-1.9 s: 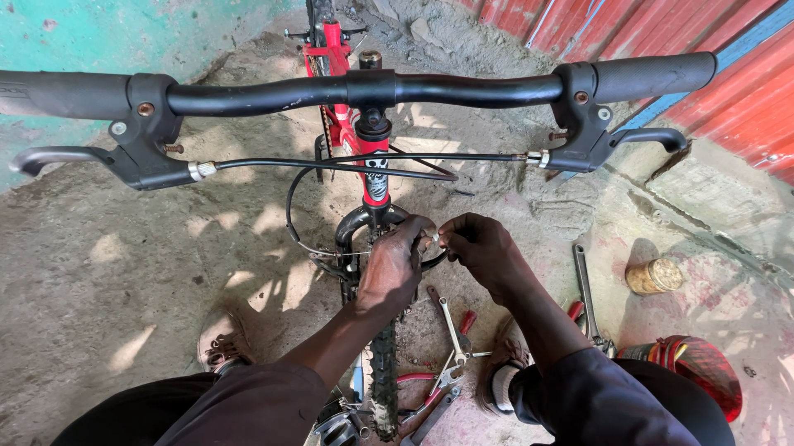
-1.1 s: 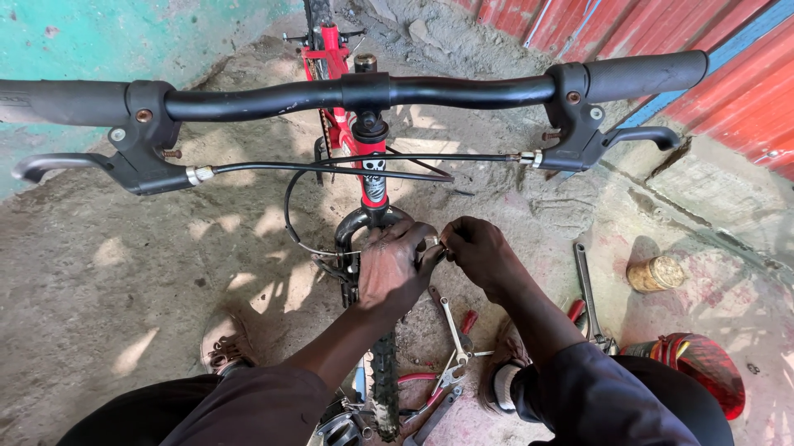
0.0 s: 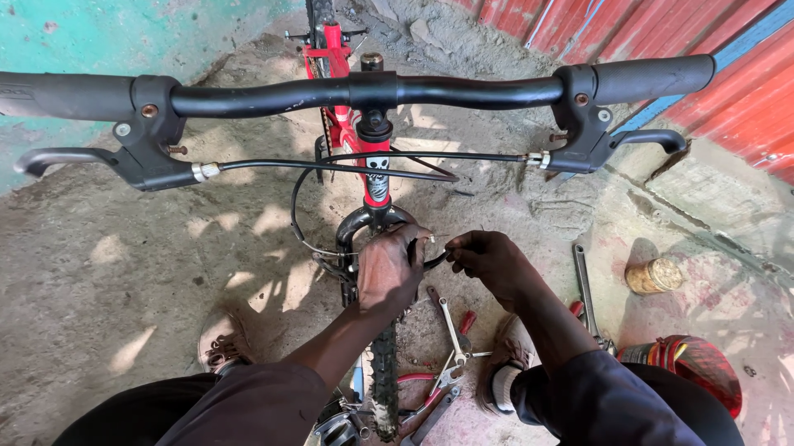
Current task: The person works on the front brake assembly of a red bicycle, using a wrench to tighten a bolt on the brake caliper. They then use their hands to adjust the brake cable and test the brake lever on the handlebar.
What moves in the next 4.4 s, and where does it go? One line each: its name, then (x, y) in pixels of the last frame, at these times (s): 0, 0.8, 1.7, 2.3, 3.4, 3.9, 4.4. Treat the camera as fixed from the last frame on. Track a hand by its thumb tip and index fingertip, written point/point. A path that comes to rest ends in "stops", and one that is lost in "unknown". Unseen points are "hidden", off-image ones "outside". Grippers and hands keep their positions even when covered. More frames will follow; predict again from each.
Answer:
left hand: (421, 243)/(428, 239) (421, 247)/(428, 240) (424, 251)/(428, 241) (425, 250)/(425, 246) (432, 256)/(431, 240) (413, 284)/(396, 249) (411, 275)/(351, 276)
right hand: (454, 255)/(452, 248) (438, 254)/(436, 247) (437, 251)/(437, 247) (440, 241)/(440, 246) (437, 240)/(439, 247) (446, 246)/(446, 252) (451, 241)/(455, 245)

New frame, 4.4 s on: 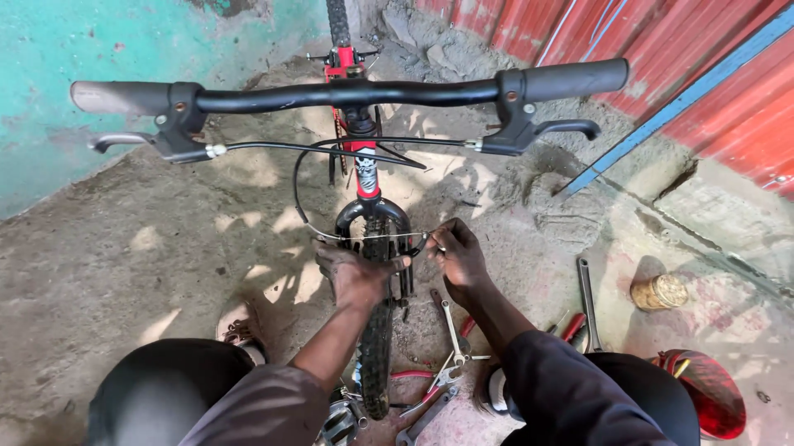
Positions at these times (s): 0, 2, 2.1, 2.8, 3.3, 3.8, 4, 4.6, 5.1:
thin steel brake cable: (409, 234) (431, 238) (427, 241) (426, 237) stops
left hand: (398, 262)/(348, 261) (405, 270)/(406, 254) (412, 271)/(409, 255) (420, 251)/(419, 247) (419, 246)/(418, 234) (419, 246)/(420, 233) (416, 247)/(414, 236) (419, 242)/(414, 243) (417, 249)/(415, 239)

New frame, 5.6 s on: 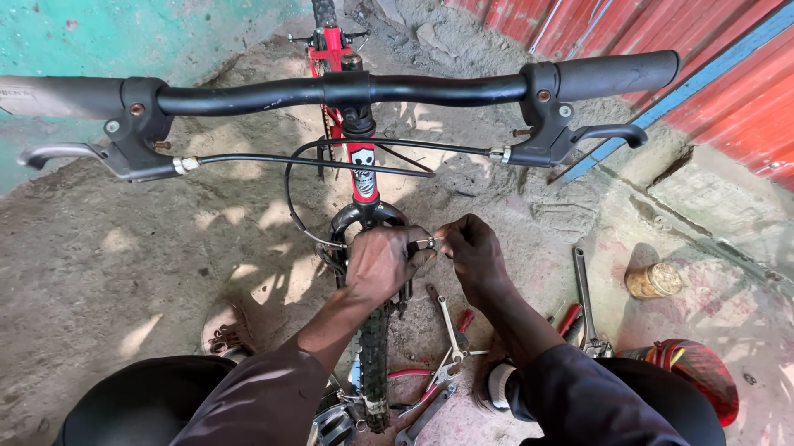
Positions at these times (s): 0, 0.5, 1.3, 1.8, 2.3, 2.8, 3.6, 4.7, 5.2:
left hand: (423, 258)/(422, 251) (426, 254)/(424, 248) (423, 254)/(422, 250) (423, 254)/(422, 248) (423, 254)/(423, 248) (423, 253)/(423, 246) (420, 245)/(414, 257) (408, 253)/(419, 239) (419, 239)/(424, 248)
right hand: (442, 237)/(436, 236) (437, 236)/(435, 238) (458, 245)/(460, 230) (434, 239)/(431, 241) (435, 237)/(431, 245) (434, 234)/(431, 242) (429, 242)/(432, 245) (422, 241)/(429, 232) (432, 237)/(429, 240)

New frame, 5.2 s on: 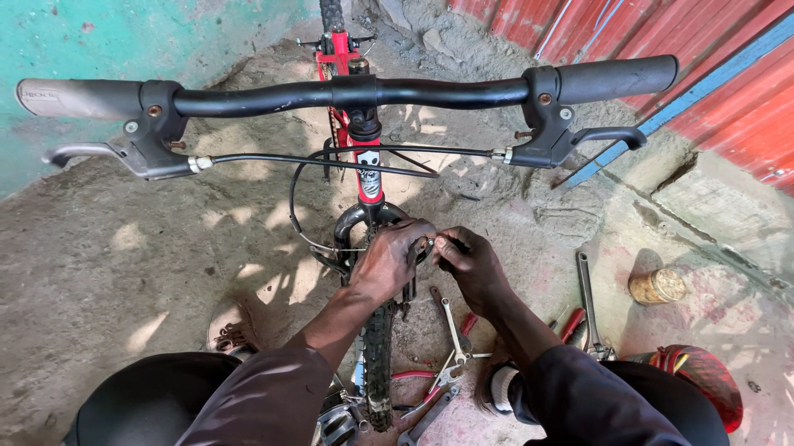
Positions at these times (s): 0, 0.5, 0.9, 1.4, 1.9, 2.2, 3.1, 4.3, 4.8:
thin steel brake cable: (434, 242) (432, 242) (432, 243) (433, 244) (433, 246) (433, 246) (426, 241) (397, 242) (402, 241)
left hand: (422, 241)/(427, 249) (424, 256)/(429, 239) (422, 258)/(422, 245) (425, 261)/(421, 242) (425, 258)/(425, 239) (428, 249)/(424, 241) (425, 251)/(423, 238) (336, 238)/(325, 253) (327, 229)/(325, 249)
right hand: (435, 239)/(432, 243) (435, 239)/(437, 248) (437, 242)/(439, 247) (437, 242)/(440, 249) (439, 242)/(442, 250) (441, 241)/(444, 246) (430, 236)/(427, 260) stops

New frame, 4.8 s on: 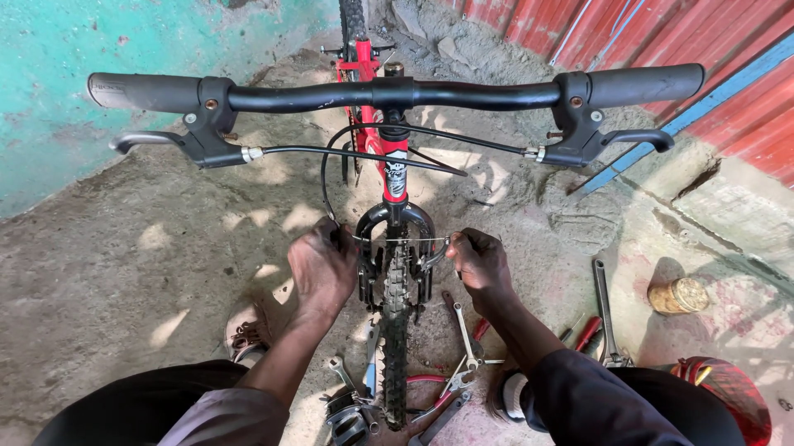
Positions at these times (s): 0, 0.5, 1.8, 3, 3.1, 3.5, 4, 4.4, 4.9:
red bicycle: (396, 177) (401, 177) (370, 184) (382, 181) stops
thin steel brake cable: (418, 240) (427, 240) (458, 240) stops
left hand: (346, 227)/(344, 246) (368, 239)/(343, 242) (444, 247)/(456, 240) stops
right hand: (452, 238)/(447, 256) (462, 243)/(461, 258) (468, 243)/(461, 259) (455, 250)/(456, 252) stops

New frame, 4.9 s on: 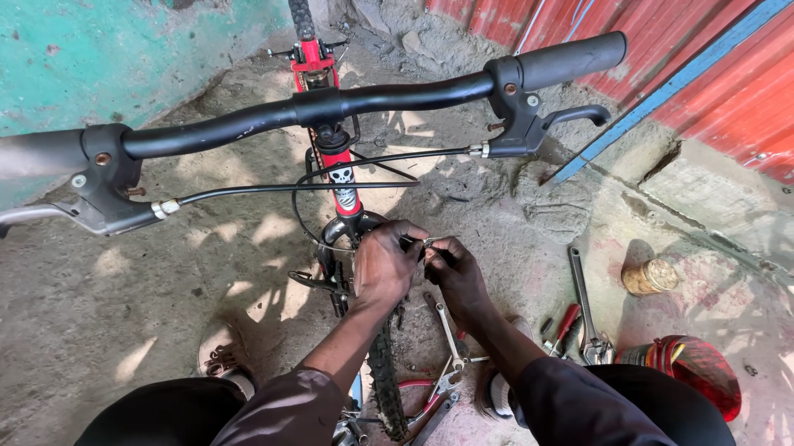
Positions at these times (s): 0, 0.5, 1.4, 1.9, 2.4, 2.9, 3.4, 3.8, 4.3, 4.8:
red bicycle: (344, 188) (342, 189) (353, 181) stops

